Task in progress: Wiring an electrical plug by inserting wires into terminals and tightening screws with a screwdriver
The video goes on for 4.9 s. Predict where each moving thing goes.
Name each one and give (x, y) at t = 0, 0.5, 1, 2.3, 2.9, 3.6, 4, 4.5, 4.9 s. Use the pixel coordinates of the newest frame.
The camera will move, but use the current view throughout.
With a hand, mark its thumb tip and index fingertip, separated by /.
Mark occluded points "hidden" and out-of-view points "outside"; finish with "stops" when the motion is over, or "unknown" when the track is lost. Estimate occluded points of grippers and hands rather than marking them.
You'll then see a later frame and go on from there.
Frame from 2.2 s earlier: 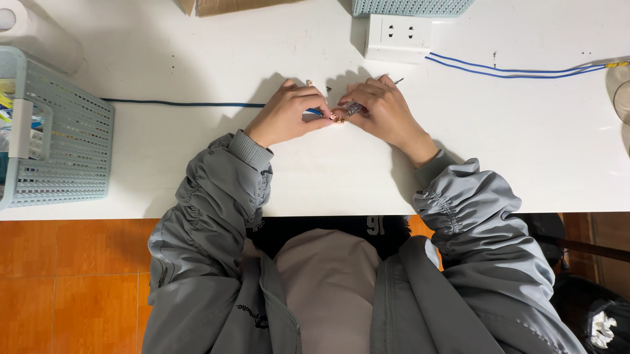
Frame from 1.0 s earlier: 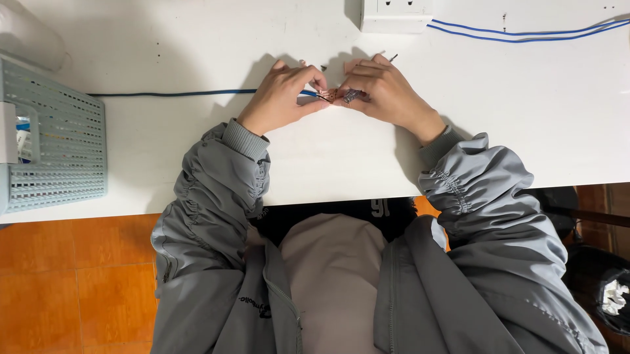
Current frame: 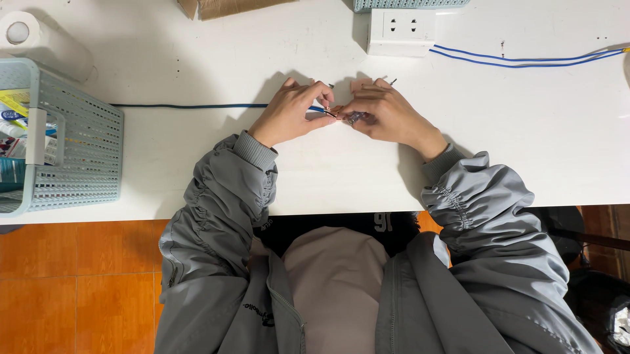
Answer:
clear-handled screwdriver: (370, 103) (370, 103) (376, 97) (381, 58) (369, 74) (363, 85) (358, 88) stops
left hand: (331, 121)/(330, 102) (330, 122)/(329, 101) (329, 102)/(330, 99) (339, 111)/(336, 95) (347, 115)/(339, 107) stops
right hand: (340, 121)/(343, 115) (340, 126)/(340, 111) (344, 120)/(348, 105) (372, 66)/(376, 54) (365, 77)/(374, 48) (368, 84)/(365, 65) (363, 89)/(354, 67) (363, 86)/(354, 66) (354, 94)/(352, 67)

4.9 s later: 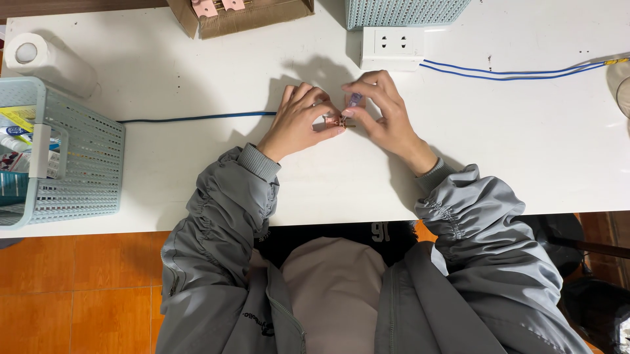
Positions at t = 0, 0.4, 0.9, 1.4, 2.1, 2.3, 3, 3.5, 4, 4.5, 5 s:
pink plug body with brass pins: (336, 121) (338, 123) (339, 122) (337, 124) (338, 123) (338, 122) (338, 120) (335, 105) (310, 68) (302, 60) (321, 76)
pink plug cover: hidden hidden (350, 98) (335, 121) (337, 121) (337, 121) (338, 118) (335, 104) (310, 69) (301, 62) (320, 78)
clear-handled screwdriver: (352, 104) (366, 94) (385, 95) (368, 109) (372, 107) (373, 106) (372, 105) (362, 99) (359, 93) (353, 92) (362, 87)
left hand: (342, 130)/(332, 118) (343, 132)/(336, 117) (326, 101)/(324, 102) (327, 100)/(321, 100) (330, 101)/(323, 99) (327, 100)/(324, 100) (336, 120)/(336, 110) (330, 111)/(335, 102) (309, 82)/(308, 70) (301, 73)/(302, 62) (320, 87)/(320, 75)
right hand: (349, 107)/(346, 82) (366, 93)/(364, 70) (354, 106)/(358, 91) (338, 132)/(338, 117) (341, 132)/(346, 111) (343, 131)/(348, 113) (339, 128)/(345, 110) (333, 116)/(343, 94) (332, 99)/(335, 94) (328, 97)/(329, 95) (335, 89)/(337, 85)

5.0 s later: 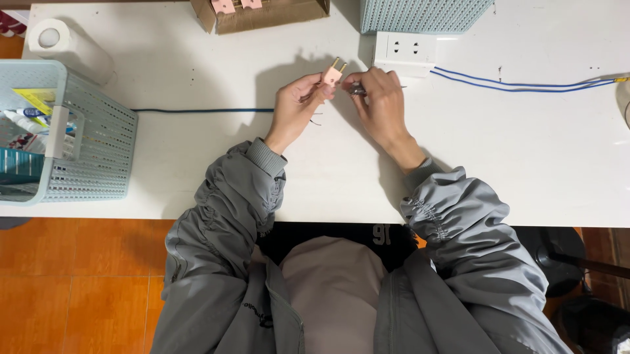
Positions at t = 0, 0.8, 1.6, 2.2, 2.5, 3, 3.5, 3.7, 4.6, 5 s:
pink plug body with brass pins: (333, 76) (340, 80) (341, 81) (345, 90) (330, 74) (325, 70) (326, 72) (328, 73) stops
pink plug cover: (332, 78) (339, 81) (340, 83) (345, 92) (330, 76) (325, 72) (326, 74) (328, 75) stops
clear-handled screwdriver: (372, 88) (373, 93) (374, 93) (378, 79) (398, 78) (372, 90) (369, 94) (367, 94) stops
left hand: (331, 86)/(331, 75) (339, 91)/(340, 82) (336, 92)/(341, 85) (339, 95)/(346, 89) (322, 82)/(329, 75) (317, 78)/(323, 70) (319, 80)/(325, 71) (320, 81)/(326, 71) (332, 93)/(324, 83) (330, 91)/(323, 83)
right hand: (345, 90)/(348, 86) (346, 92)/(350, 89) (347, 92)/(350, 88) (352, 83)/(363, 69) (396, 72)/(394, 64) (368, 93)/(371, 82) (367, 94)/(369, 88) (366, 95)/(368, 87) (369, 93)/(373, 88) (360, 98)/(368, 91)

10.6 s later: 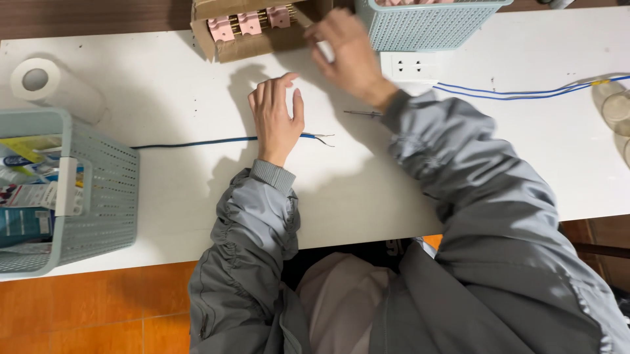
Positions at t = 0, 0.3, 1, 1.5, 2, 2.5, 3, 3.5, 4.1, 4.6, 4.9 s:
blue cable: (231, 140) (232, 135) (237, 137) (248, 132) stops
pink two-pin plug: hidden hidden hidden (371, 121) (364, 141) (367, 139) (366, 153) (346, 126) (357, 124) (362, 128) (383, 115)
small clear plastic bag: hidden hidden hidden (380, 125) (376, 142) (379, 136) (378, 153) (358, 130) (369, 123) (373, 131) (371, 118)
left hand: (296, 91)/(298, 78) (334, 144)/(326, 127) (325, 125)/(323, 110) (369, 128)/(365, 112) (366, 128)/(368, 125) (369, 130)/(370, 133) (366, 131)/(366, 136) (334, 110)/(339, 106) (345, 113)/(349, 110) (351, 119)/(352, 118) (348, 113)/(348, 110)
right hand: (317, 36)/(311, 30) outside unknown

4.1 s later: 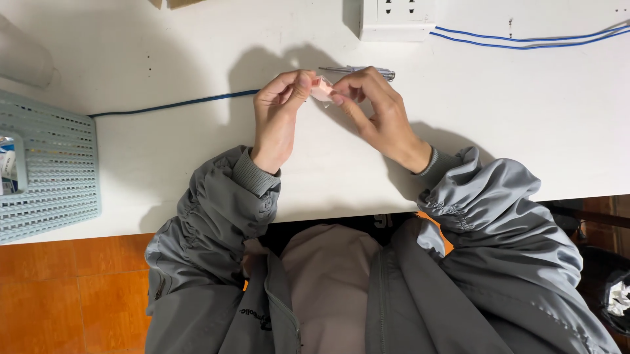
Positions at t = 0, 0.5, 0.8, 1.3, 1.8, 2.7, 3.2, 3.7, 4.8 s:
clear-handled screwdriver: (356, 71) (356, 71) (356, 71) (356, 71) (356, 71) (356, 71) (367, 65) (367, 86) (338, 99)
pink two-pin plug: (322, 90) (329, 95) (351, 80) (333, 95) (319, 80) (331, 111) stops
small clear plastic bag: (322, 93) (330, 102) (329, 86) (367, 91) (391, 52) (529, 30) (511, 21) stops
left hand: (308, 77)/(315, 73) (317, 85)/(320, 83) (313, 77)/(314, 73) (326, 95)/(328, 69) (325, 87)/(314, 58) (332, 122)/(337, 100) (334, 123)/(332, 104) (339, 123)/(333, 106) (338, 120)/(328, 106)
right hand: (336, 98)/(334, 89) (328, 102)/(335, 87) (353, 81)/(353, 73) (333, 97)/(338, 86) (388, 60)/(395, 32) (482, 41)/(481, 36) (382, 71)/(385, 62) (382, 85)/(377, 56) (337, 104)/(337, 82)

